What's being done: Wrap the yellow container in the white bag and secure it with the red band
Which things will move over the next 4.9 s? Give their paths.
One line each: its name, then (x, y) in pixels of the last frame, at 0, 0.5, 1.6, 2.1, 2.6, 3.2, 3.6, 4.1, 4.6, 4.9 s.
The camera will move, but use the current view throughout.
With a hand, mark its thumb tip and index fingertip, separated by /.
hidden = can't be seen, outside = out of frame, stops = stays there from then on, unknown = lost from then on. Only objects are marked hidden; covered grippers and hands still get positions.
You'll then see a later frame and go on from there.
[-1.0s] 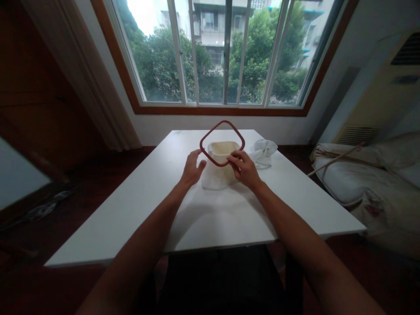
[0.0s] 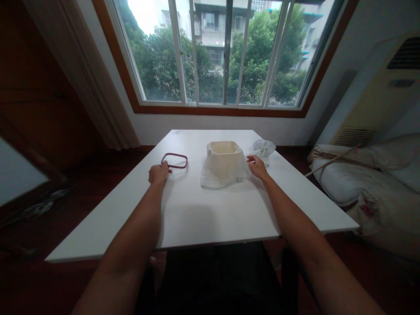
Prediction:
yellow plastic container: (224, 161) (224, 161) (224, 161) (224, 161) (224, 161) (224, 161) (221, 159) (216, 159) (214, 158) (209, 158)
white plastic bag: (222, 170) (222, 170) (224, 139) (194, 133) (173, 160) (161, 168) stops
left hand: (166, 162)/(168, 171) (203, 172)/(198, 171) (229, 144)/(224, 126) (167, 124)/(162, 119) (159, 164)/(153, 157) (185, 165)/(180, 163) (214, 171)/(200, 154) (215, 179)/(203, 154) (214, 176)/(198, 150) (211, 172)/(194, 151)
right hand: (249, 163)/(247, 158) (243, 175)/(237, 167) (228, 134)/(222, 135) (231, 156)/(231, 153) (233, 157)/(233, 151) (231, 161)/(238, 146) (224, 173)/(226, 161) (221, 176)/(222, 165) (239, 169)/(238, 158) (247, 167)/(247, 166)

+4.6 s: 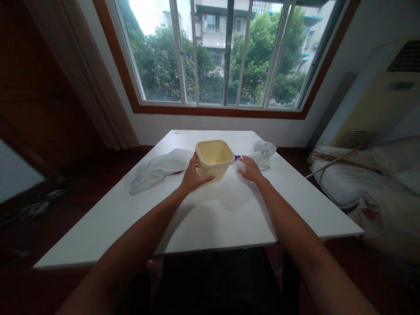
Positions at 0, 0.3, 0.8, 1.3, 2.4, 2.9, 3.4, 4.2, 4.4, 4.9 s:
yellow plastic container: (214, 160) (208, 160) (208, 161) (210, 161) (217, 162) (213, 165) (221, 174) (221, 169) (229, 166) (229, 166)
white plastic bag: (261, 155) (259, 155) (238, 174) (241, 173) (250, 159) (238, 178) (247, 188) (222, 167) (216, 169) (217, 170)
left hand: (213, 178)/(197, 152) (211, 174)/(193, 152) (210, 174)/(192, 153) (210, 175)/(192, 153) (216, 179)/(202, 152) (217, 181)/(206, 154) (219, 184)/(218, 161) (213, 176)/(207, 155) (199, 147)/(205, 147) (210, 161)/(213, 163)
right hand: (239, 172)/(238, 160) (247, 169)/(247, 168) (240, 172)/(232, 169) (249, 162)/(249, 157) (263, 148)/(261, 144) (241, 167)/(237, 168) (243, 165)/(239, 169) (251, 153)/(245, 138) (243, 144)/(248, 126) (229, 135)/(230, 133)

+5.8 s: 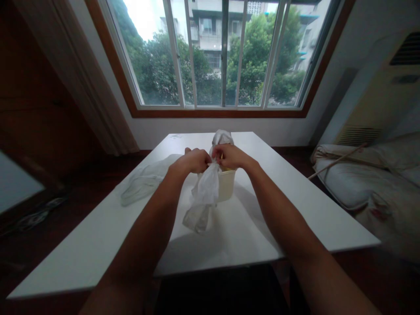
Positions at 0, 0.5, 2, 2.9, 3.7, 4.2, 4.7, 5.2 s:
white plastic bag: (208, 182) (209, 181) (218, 177) (229, 173) (226, 169) (228, 169) (224, 159) (219, 151)
left hand: (206, 168)/(211, 168) (205, 154)/(209, 151) (211, 150)/(210, 151) (208, 145)/(208, 146) (211, 147)/(210, 148) (214, 146)/(212, 149) (208, 142)/(207, 139) (197, 139)/(194, 140)
right hand: (221, 164)/(214, 160) (228, 153)/(227, 151) (225, 147)/(225, 149) (222, 148)/(225, 151) (228, 145)/(230, 149) (222, 149)/(220, 146) (229, 143)/(229, 145) (241, 144)/(242, 145)

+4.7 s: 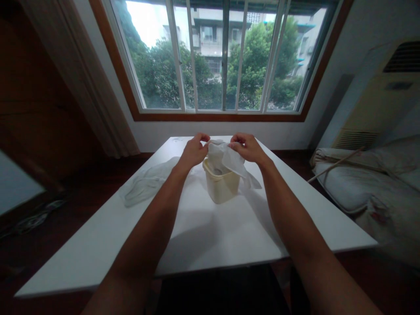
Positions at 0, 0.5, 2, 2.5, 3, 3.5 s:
white plastic bag: (226, 160) (222, 153) (221, 164) (222, 166) (222, 172) (221, 169)
left hand: (211, 144)/(210, 141) (201, 142)/(198, 142) (207, 153)/(208, 156) (212, 183)/(211, 177) (206, 189)/(201, 188) (210, 195)/(204, 194)
right hand: (232, 145)/(232, 147) (243, 146)/(244, 147) (231, 154)/(227, 153) (234, 161)/(232, 160) (238, 176)/(245, 173) (237, 182)/(241, 178)

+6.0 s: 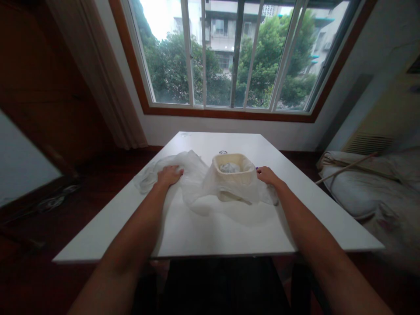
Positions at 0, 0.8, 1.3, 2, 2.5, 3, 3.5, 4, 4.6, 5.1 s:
red square ring band: hidden (182, 168) (187, 166) (183, 151) (232, 152) (234, 162) stops
white plastic bag: (169, 171) (160, 161) (172, 161) (169, 160) (184, 169) stops
left hand: (182, 169)/(179, 166) (161, 170)/(159, 166) (180, 173)/(182, 170) (181, 157)/(180, 157) (215, 161)/(220, 160) (217, 162)/(222, 158) (222, 166)/(225, 158) (222, 164)/(225, 159) (220, 163)/(223, 158) (224, 174)/(218, 154)
right hand: (255, 175)/(254, 177) (256, 176)/(253, 176) (255, 175)/(253, 177) (254, 175)/(253, 177) (262, 151)/(254, 148) (253, 159)/(247, 160) (254, 159)/(243, 158) (248, 161)/(241, 157) (246, 161)/(239, 154) (250, 160)/(241, 153)

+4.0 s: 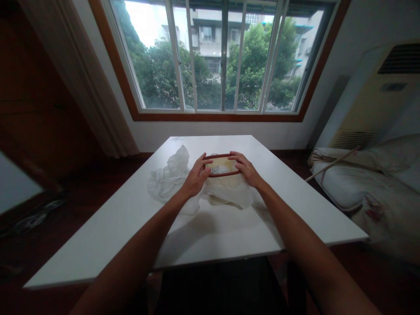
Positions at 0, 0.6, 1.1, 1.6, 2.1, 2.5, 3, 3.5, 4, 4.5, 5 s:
yellow plastic container: (222, 179) (222, 178) (221, 178) (218, 164) (151, 159) (158, 158) (161, 158) stops
red square ring band: (222, 165) (222, 165) (221, 166) (217, 150) (149, 146) (157, 148) stops
white plastic bag: (224, 187) (223, 187) (223, 187) (222, 176) (153, 164) (161, 162) (162, 163) stops
small purple cloth: (249, 174) (249, 174) (249, 174) (249, 174) (244, 175) (246, 187) (180, 185) (164, 184) stops
left hand: (209, 168)/(213, 162) (207, 167)/(211, 162) (212, 178)/(206, 158) (217, 180)/(203, 158) (167, 167)/(129, 161) (172, 167)/(140, 160) (153, 156)/(131, 153) (207, 177)/(202, 182) (206, 184)/(203, 188) (206, 183)/(203, 187) (171, 150)/(165, 149)

